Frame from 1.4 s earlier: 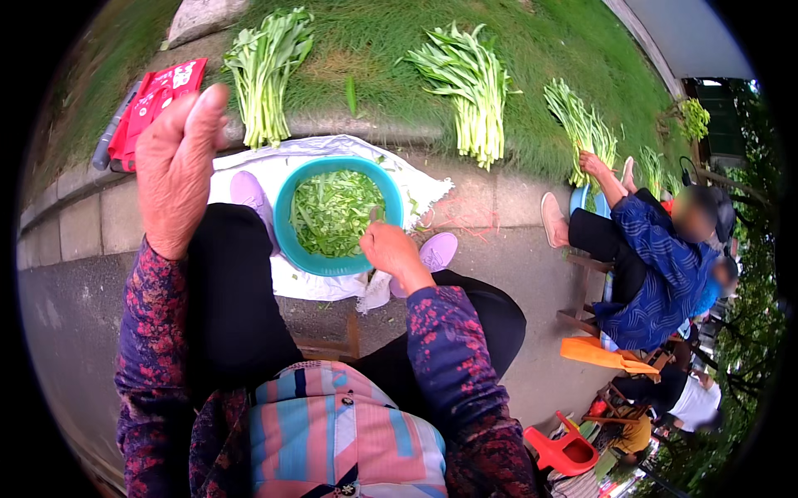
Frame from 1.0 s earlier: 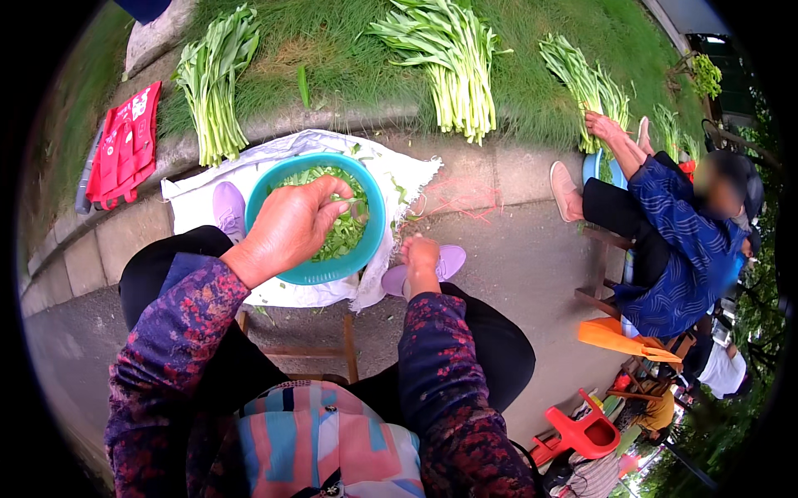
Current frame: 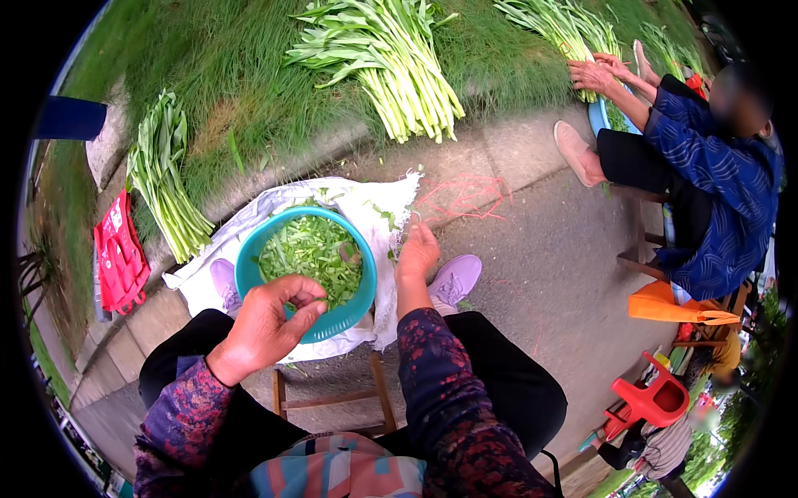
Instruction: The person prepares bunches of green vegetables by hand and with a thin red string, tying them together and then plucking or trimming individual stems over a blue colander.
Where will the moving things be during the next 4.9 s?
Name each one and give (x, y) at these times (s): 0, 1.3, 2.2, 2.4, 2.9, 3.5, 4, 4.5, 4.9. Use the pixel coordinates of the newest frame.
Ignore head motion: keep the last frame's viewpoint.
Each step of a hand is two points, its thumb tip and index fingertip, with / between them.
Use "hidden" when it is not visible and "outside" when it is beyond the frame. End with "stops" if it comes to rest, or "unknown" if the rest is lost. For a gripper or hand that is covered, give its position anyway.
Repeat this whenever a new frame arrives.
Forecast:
thin red string: (459, 197) (334, 177) (357, 187) (339, 181) (307, 189) (326, 207) (352, 213) (347, 213) (352, 223)
left hand: (318, 307)/(317, 296) (202, 197)/(215, 180) (229, 216)/(252, 206) (237, 208)/(247, 191) (326, 216)/(335, 215) (337, 225)/(353, 216) (334, 229)/(348, 209) (329, 226)/(337, 218) (356, 242)/(357, 251)
right hand: (413, 226)/(417, 220) (342, 195)/(330, 191) (387, 240)/(388, 235) (371, 200)/(366, 188) (344, 228)/(347, 183) (351, 210)/(351, 200) (357, 211)/(357, 210) (350, 216)/(350, 207) (345, 231)/(345, 216)

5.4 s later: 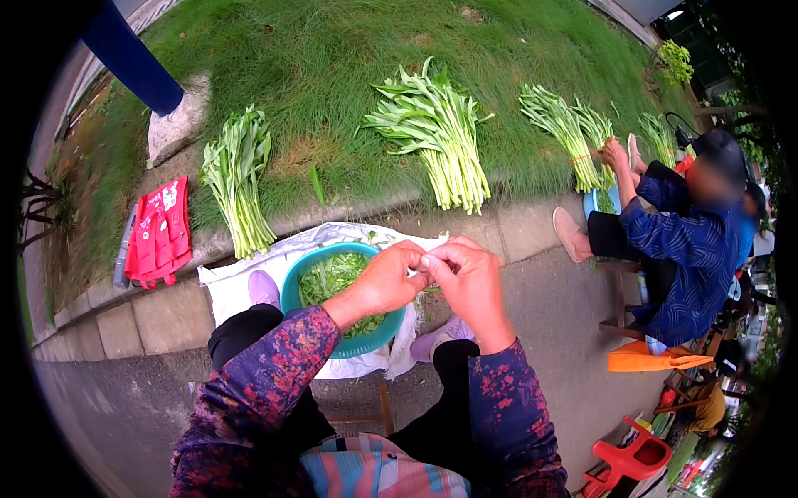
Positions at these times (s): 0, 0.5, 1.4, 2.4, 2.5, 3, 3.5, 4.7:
thin red string: (420, 263) (506, 240) (458, 252) (398, 273) (431, 218) (545, 349) (450, 364) (417, 334)
left hand: (428, 275)/(429, 269) (432, 268)/(428, 243) (299, 250)/(296, 273) (113, 223)/(114, 225) (123, 163)/(116, 148) (457, 379)/(478, 405) (296, 235)/(293, 251) (157, 212)/(176, 205)
right hand: (429, 261)/(431, 258) (586, 240)/(577, 236) (594, 251)/(588, 247) (650, 320)/(651, 319) (658, 339)/(659, 337) (438, 445)/(442, 439) (619, 435)/(609, 431) (636, 346)/(634, 341)

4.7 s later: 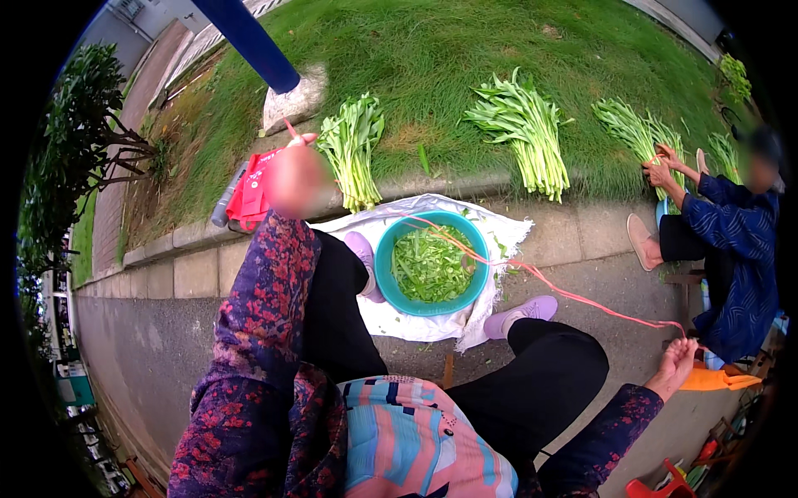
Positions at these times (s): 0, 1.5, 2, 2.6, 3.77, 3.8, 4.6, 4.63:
thin red string: (499, 263) (558, 271) (562, 245) (538, 222) (553, 201) (555, 201) (517, 236) (511, 234)
left hand: (297, 140)/(315, 138) (558, 266)/(551, 270) (470, 231)/(457, 242) (385, 141)/(391, 153) (459, 65)/(478, 80) (467, 63)/(485, 79) (508, 184)/(504, 196) (492, 181)/(488, 194)
right hand: (694, 341)/(693, 336) (590, 248)/(586, 243) (646, 267)/(643, 259) (648, 274)/(646, 268) (631, 268)/(627, 263) (632, 269)/(628, 264) (519, 256)/(509, 251) (521, 256)/(511, 252)

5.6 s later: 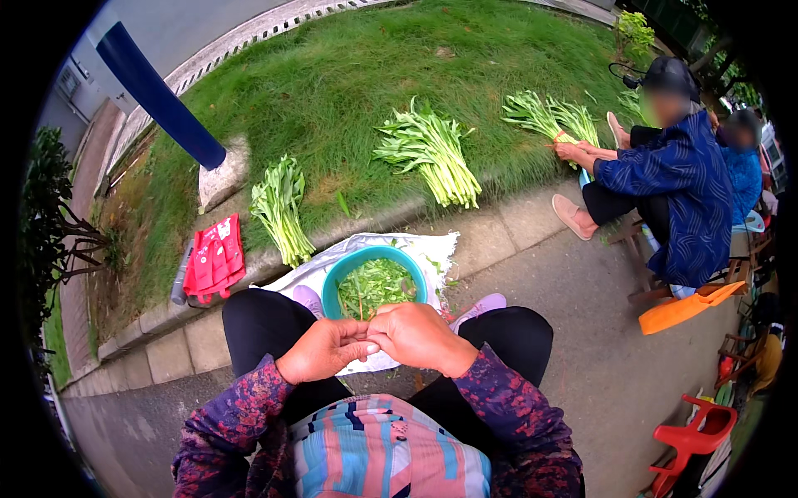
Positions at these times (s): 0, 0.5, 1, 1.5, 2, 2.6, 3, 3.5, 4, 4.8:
thin red string: (363, 311) (373, 275) (435, 259) (457, 243) (416, 245) (405, 271) (416, 273) (423, 246) (422, 238) (397, 251)
left hand: (376, 348)/(382, 332) (307, 287)/(310, 293) (361, 259)/(357, 258) (453, 246)/(447, 249) (399, 247)/(395, 252) (404, 278)/(406, 241) (408, 278)/(409, 277) (388, 250)/(386, 255) (361, 243)/(360, 247) (347, 264)/(347, 269)
right hand: (375, 337)/(377, 337) (430, 271)/(431, 268) (538, 265)/(542, 258) (459, 249)/(450, 246) (432, 250)/(433, 246) (413, 276)/(416, 276) (419, 275)/(420, 273) (444, 249)/(444, 248) (468, 238)/(469, 239) (462, 237)/(463, 237)

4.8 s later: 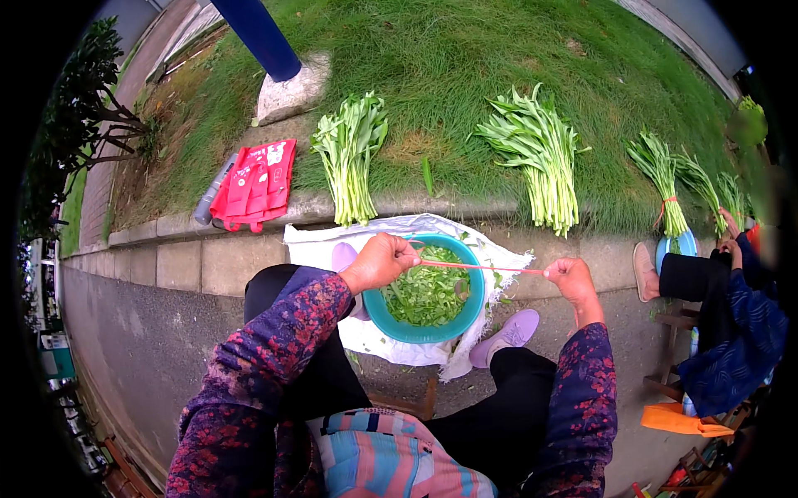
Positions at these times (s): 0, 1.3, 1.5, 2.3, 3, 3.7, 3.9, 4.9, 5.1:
thin red string: (476, 266) (456, 186) (454, 186) (447, 180) (439, 175) (458, 174) stops
left hand: (415, 261)/(412, 265) (407, 182)/(397, 186) (400, 186)/(389, 189) (388, 185)/(378, 185) (375, 182)/(376, 156) (420, 229)/(415, 238) (452, 333)/(435, 331) (457, 331)/(457, 322) (457, 332)/(458, 324)
right hand: (546, 273)/(547, 275) (516, 185)/(519, 189) (515, 184)/(517, 188) (515, 187)/(515, 187) (508, 175)/(510, 165) (492, 218)/(487, 211) (578, 205)/(574, 202) (567, 195)/(565, 207) (579, 195)/(576, 202)

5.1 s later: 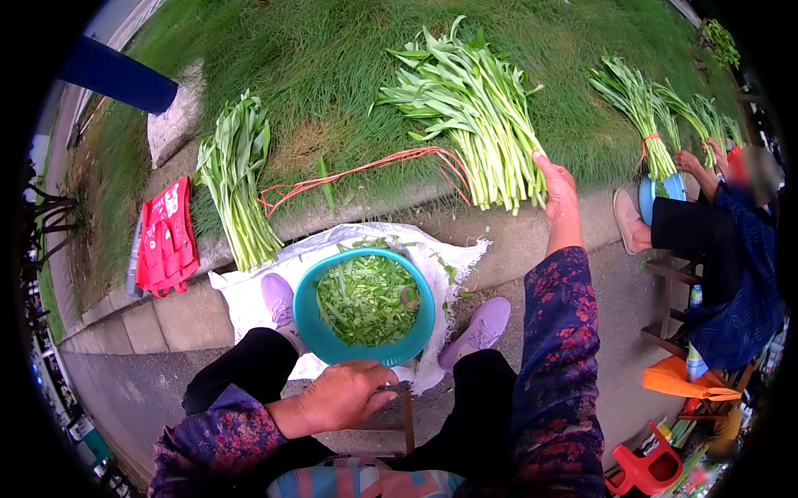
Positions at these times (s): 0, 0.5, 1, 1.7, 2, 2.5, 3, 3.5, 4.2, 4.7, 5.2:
handful of green vegetable stalks: (521, 127) (518, 121) (516, 122) (534, 126) (522, 133) (557, 102) (607, 76) (240, 412) (292, 407) (313, 405) (302, 400)
left hand: (391, 398)/(391, 385) (395, 398)/(394, 384) (395, 398)/(392, 385) (398, 400)/(394, 387) (398, 399)/(397, 385) (397, 401)/(394, 387) (390, 378)/(387, 364) (300, 429)/(219, 382) (370, 362)/(388, 342) (377, 343)/(398, 316) (358, 324)/(383, 305)
right hand: (535, 153)/(532, 161) (535, 155)/(541, 152) (541, 166)/(549, 162) (546, 167)/(543, 160) (518, 173)/(527, 164) (570, 141)/(569, 139) (621, 146)/(605, 131) (399, 387)/(394, 350) (497, 249)/(498, 238) (385, 309)/(389, 305) (390, 304)/(392, 304)

